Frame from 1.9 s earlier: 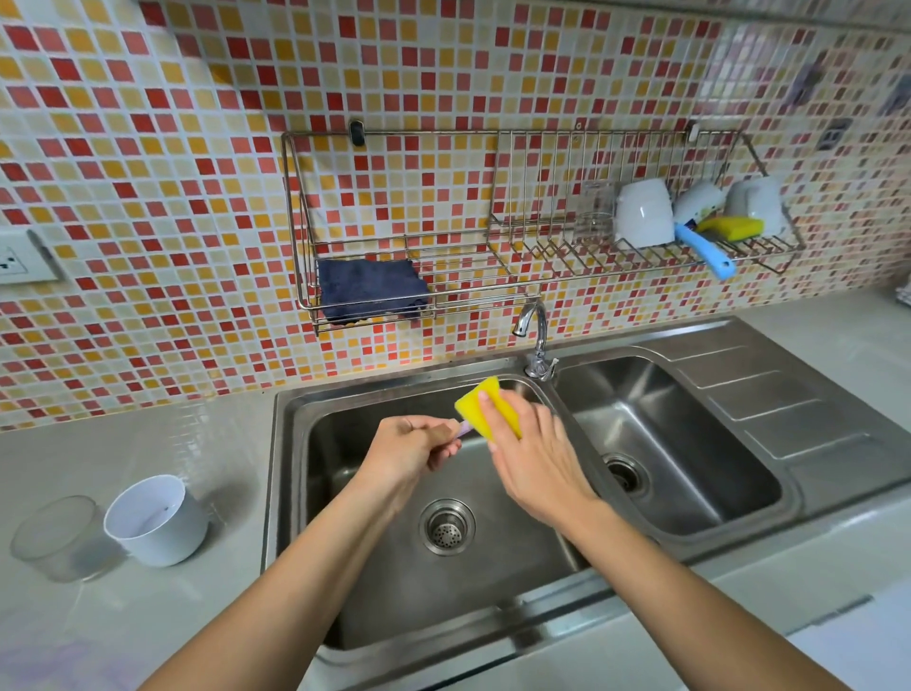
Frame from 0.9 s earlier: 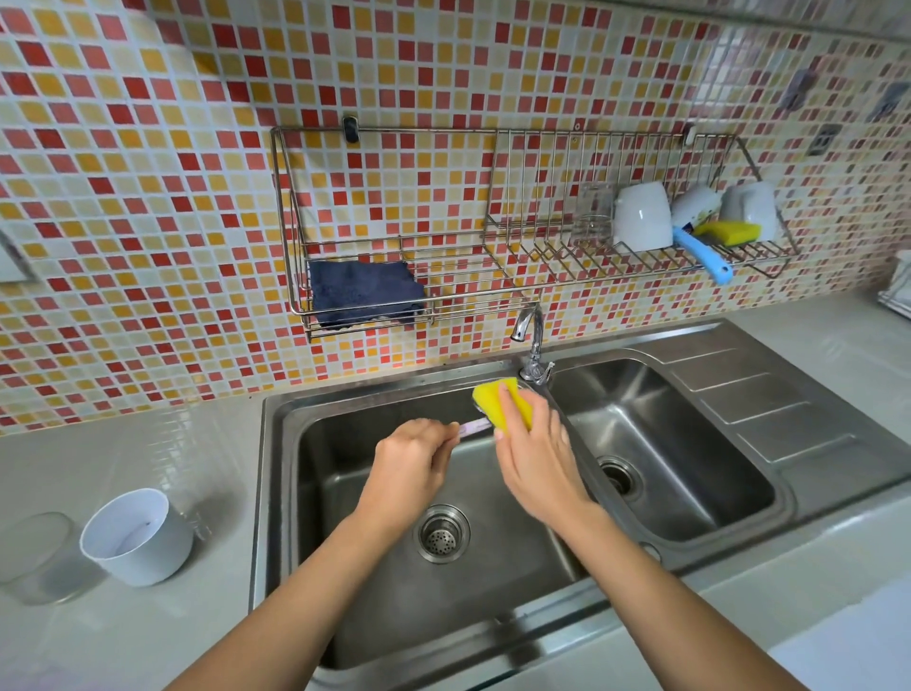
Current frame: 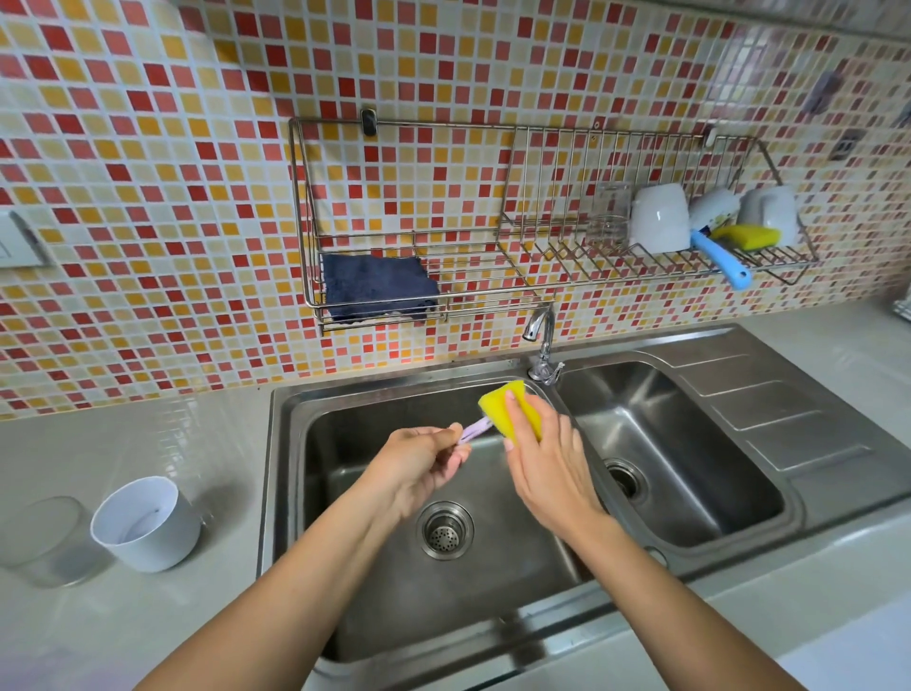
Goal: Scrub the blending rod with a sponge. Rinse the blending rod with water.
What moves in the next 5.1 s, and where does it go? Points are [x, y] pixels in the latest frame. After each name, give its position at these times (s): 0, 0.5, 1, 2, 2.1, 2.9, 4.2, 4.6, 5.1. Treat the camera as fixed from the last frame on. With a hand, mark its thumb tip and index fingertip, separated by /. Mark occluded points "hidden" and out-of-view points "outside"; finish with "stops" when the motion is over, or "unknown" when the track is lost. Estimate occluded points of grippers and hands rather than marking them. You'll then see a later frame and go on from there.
yellow sponge: [510, 409] [517, 410] [545, 397] [543, 383] [542, 384] [561, 387] [535, 361] stops
small white blending rod: [473, 430] [482, 434] [518, 417] [489, 412] [485, 411] [498, 406] [517, 374] [519, 369] [519, 382]
chrome faucet handle: [547, 372] [547, 372] [547, 372] [564, 356] [564, 356] [580, 344] stops
left hand: [462, 427]/[466, 438] [468, 431]/[471, 438] [496, 420]/[502, 429] [472, 415]/[477, 424] [466, 414]/[472, 425] [487, 390]/[489, 392] [512, 370]/[525, 368] [511, 368]/[523, 366] [520, 374]/[528, 376]
right hand: [506, 442]/[509, 390] [511, 442]/[514, 394] [549, 425]/[550, 394] [547, 393]/[551, 360] [546, 393]/[551, 359] [568, 403]/[560, 377] [549, 373]/[539, 344] [541, 370]/[536, 342] [535, 374]/[531, 343]

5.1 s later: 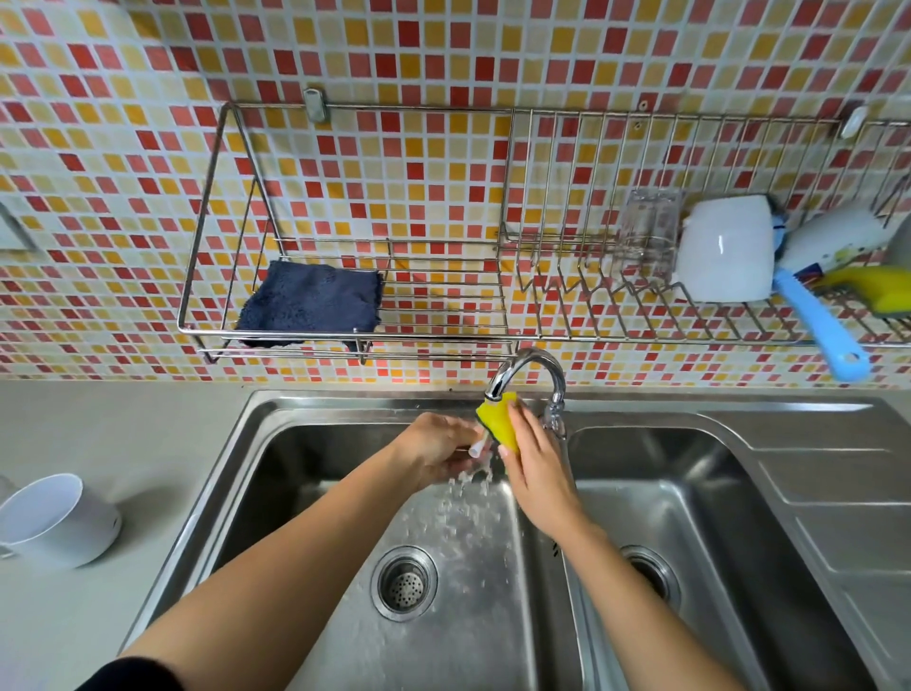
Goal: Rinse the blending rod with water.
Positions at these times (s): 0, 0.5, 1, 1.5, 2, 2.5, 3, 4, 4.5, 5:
yellow sponge: [500, 420] [529, 423] [514, 415] [497, 433] [526, 437] [483, 486] [461, 457] [398, 274] [413, 289] [425, 302]
small white blending rod: [477, 447] [483, 431] [486, 426] [472, 432] [437, 428] [405, 459] [385, 508] [329, 515] [305, 532] [301, 534]
left hand: [481, 437]/[489, 442] [480, 421]/[477, 412] [481, 414]/[487, 427] [468, 421]/[473, 431] [423, 416]/[423, 429] [385, 452]/[383, 472] [364, 495]/[358, 530] [304, 505]/[304, 521] [284, 525]/[279, 543] [296, 514]/[295, 506]
right hand: [504, 439]/[512, 397] [529, 441]/[549, 402] [514, 433]/[529, 396] [490, 458]/[513, 408] [521, 449]/[555, 408] [471, 459]/[465, 459] [464, 440]/[459, 468] [375, 280]/[399, 229] [380, 306]/[419, 270] [362, 409]/[357, 401]

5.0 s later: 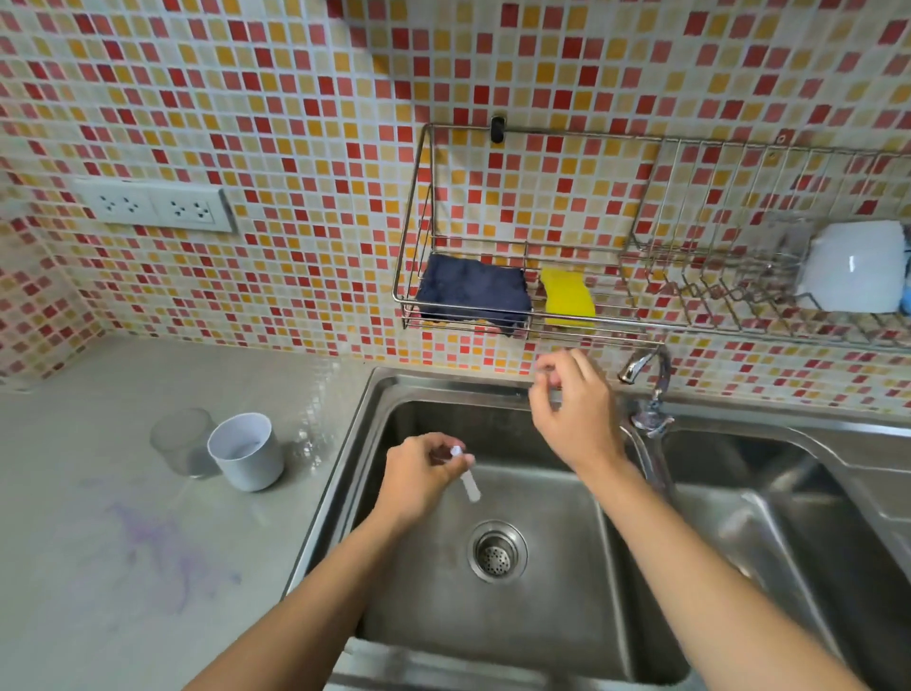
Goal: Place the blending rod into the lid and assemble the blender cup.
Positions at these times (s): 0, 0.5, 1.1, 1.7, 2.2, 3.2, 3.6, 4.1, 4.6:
small white blending rod: [465, 476] [312, 408] [246, 443] [248, 450] [274, 417] hidden hidden hidden hidden
white blender lid: [246, 452] [246, 452] [243, 449] [248, 449] [277, 442] [215, 436] [213, 437] [219, 442] [227, 460]
clear blender cup: [186, 443] [186, 443] [186, 443] [186, 443] [221, 453] [234, 485] [236, 489] [240, 492] [250, 502]
left hand: [471, 456]/[466, 451] [293, 386]/[294, 379] [236, 419]/[252, 414] [186, 423]/[210, 370] [207, 474]/[217, 418] [225, 485]/[232, 439] [219, 483]/[238, 432] [217, 497]/[237, 435] [161, 428]/[184, 379]
right hand: [544, 372]/[537, 366] [324, 484]/[344, 444] [212, 476]/[267, 428] [222, 484]/[273, 428] [248, 472]/[302, 427] [189, 441]/[234, 393] [187, 460]/[238, 397] [192, 465]/[242, 414] [191, 495]/[255, 427]

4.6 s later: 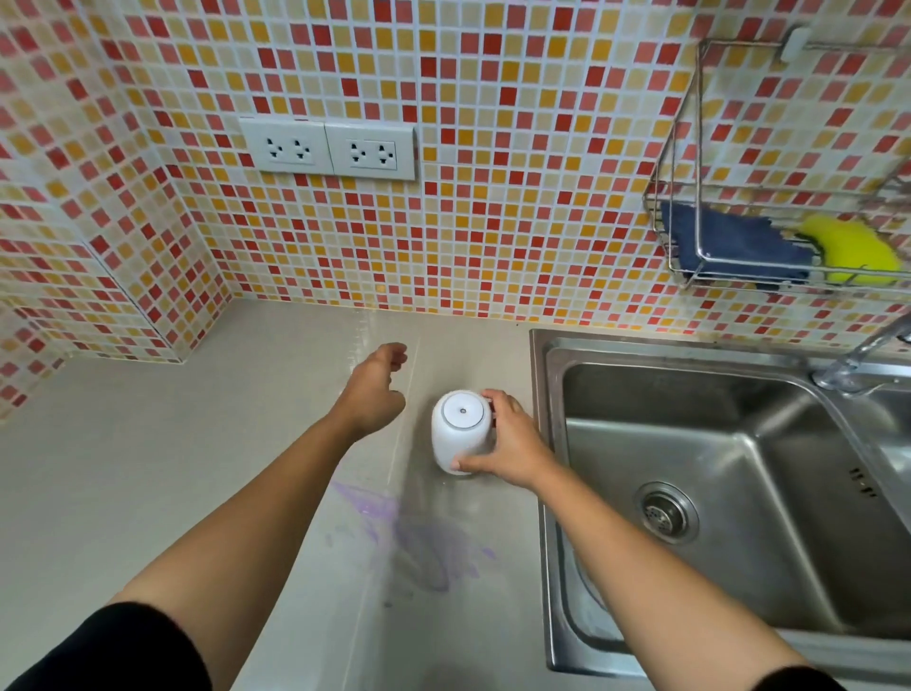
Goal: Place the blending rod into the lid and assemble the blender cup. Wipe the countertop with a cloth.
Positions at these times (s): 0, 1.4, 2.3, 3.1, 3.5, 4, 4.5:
dark blue cloth: [733, 246] [744, 235] [597, 189] [264, 527] [231, 590] [297, 576] [330, 532]
left hand: [396, 400]/[403, 347] [698, 222]/[675, 215] [576, 97]/[562, 103] [298, 552]/[285, 518] [279, 570]/[275, 528] [329, 562]/[336, 533] [342, 537]/[348, 507]
right hand: [449, 469]/[480, 396] [823, 266]/[843, 224] [662, 384]/[667, 318] [517, 499]/[529, 460] stops

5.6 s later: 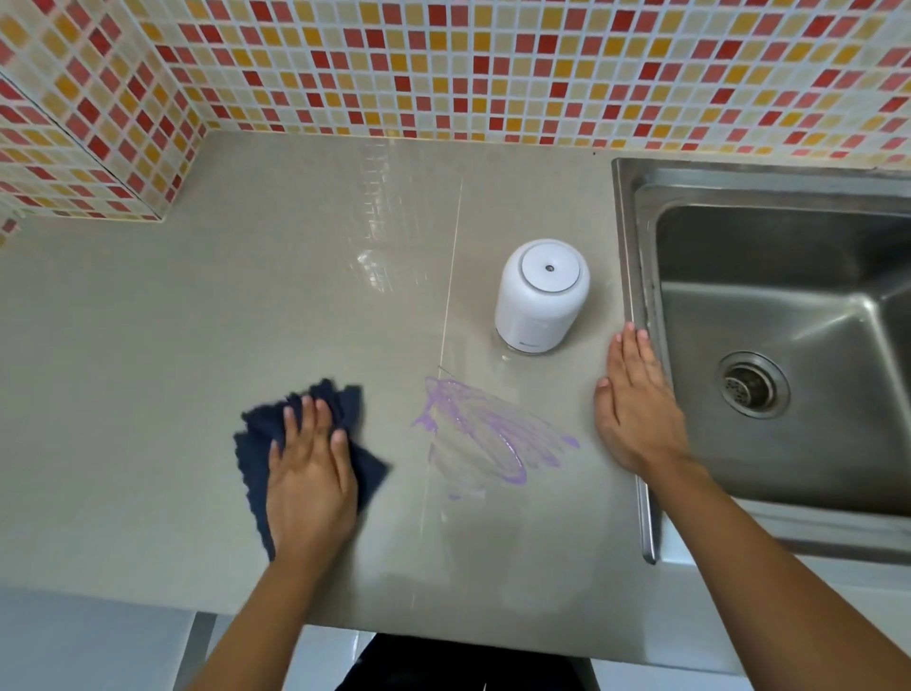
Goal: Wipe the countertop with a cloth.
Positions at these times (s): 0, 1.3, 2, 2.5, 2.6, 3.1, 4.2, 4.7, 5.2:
white blender lid: [541, 296] [555, 285] [628, 220] [668, 221] [668, 224] [667, 229] [522, 231] stops
clear blender cup: [527, 349] [531, 343] hidden hidden hidden hidden [515, 286] stops
dark blue cloth: [306, 459] [361, 262] [489, 290] [492, 228] [522, 279] [524, 298] [385, 341] [382, 391] [273, 441]
left hand: [334, 433]/[317, 410] [399, 257]/[394, 236] [527, 288]/[534, 266] [538, 229]/[541, 208] [567, 288]/[580, 269] [551, 320]/[562, 312] [422, 328]/[428, 306] [432, 374]/[421, 334] [313, 404]/[278, 377]
right hand: [607, 379]/[620, 336] [521, 339]/[556, 276] [575, 286]/[626, 210] [614, 289]/[660, 207] [616, 289]/[658, 208] [614, 291]/[659, 216] [522, 322]/[573, 253] [626, 447]/[649, 392] [606, 478]/[636, 414]

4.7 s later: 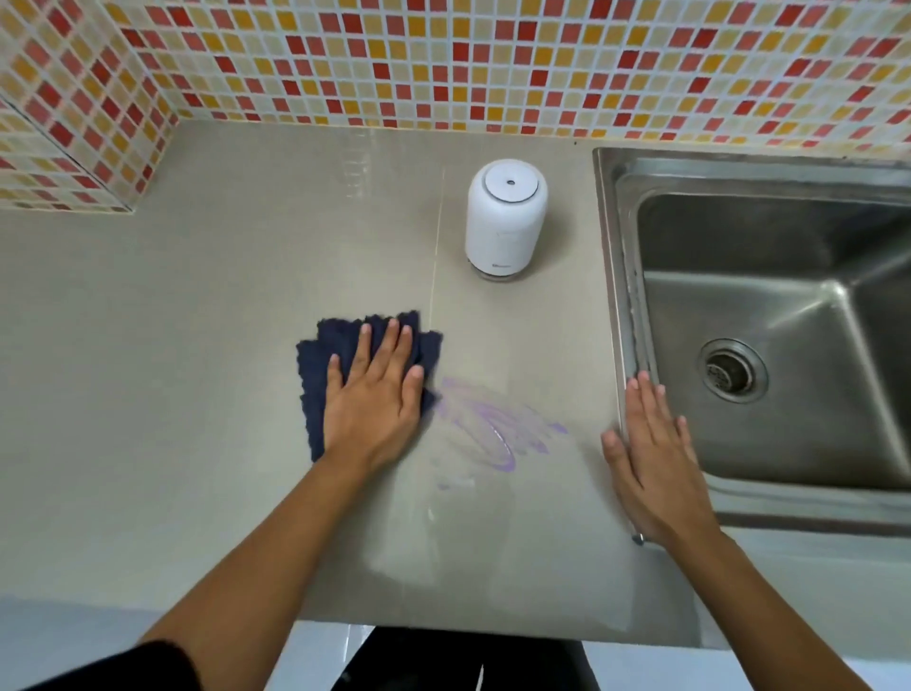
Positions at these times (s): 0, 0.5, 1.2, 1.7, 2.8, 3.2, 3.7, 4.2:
dark blue cloth: [367, 382] [254, 436] [259, 385] [188, 404] [479, 413] [451, 430] [430, 492] [409, 537]
left hand: [418, 364]/[405, 324] [296, 397]/[258, 371] [306, 366]/[280, 341] [216, 372]/[195, 354] [521, 427]/[509, 405] [504, 409]/[491, 373] [478, 482]/[470, 440] [470, 539]/[457, 495]
right hand: [612, 431]/[634, 377] [593, 462]/[622, 399] [596, 465]/[622, 400] [588, 459]/[619, 402] [609, 458]/[624, 400] [621, 460]/[623, 396] [652, 441]/[640, 392] [641, 439]/[637, 395]

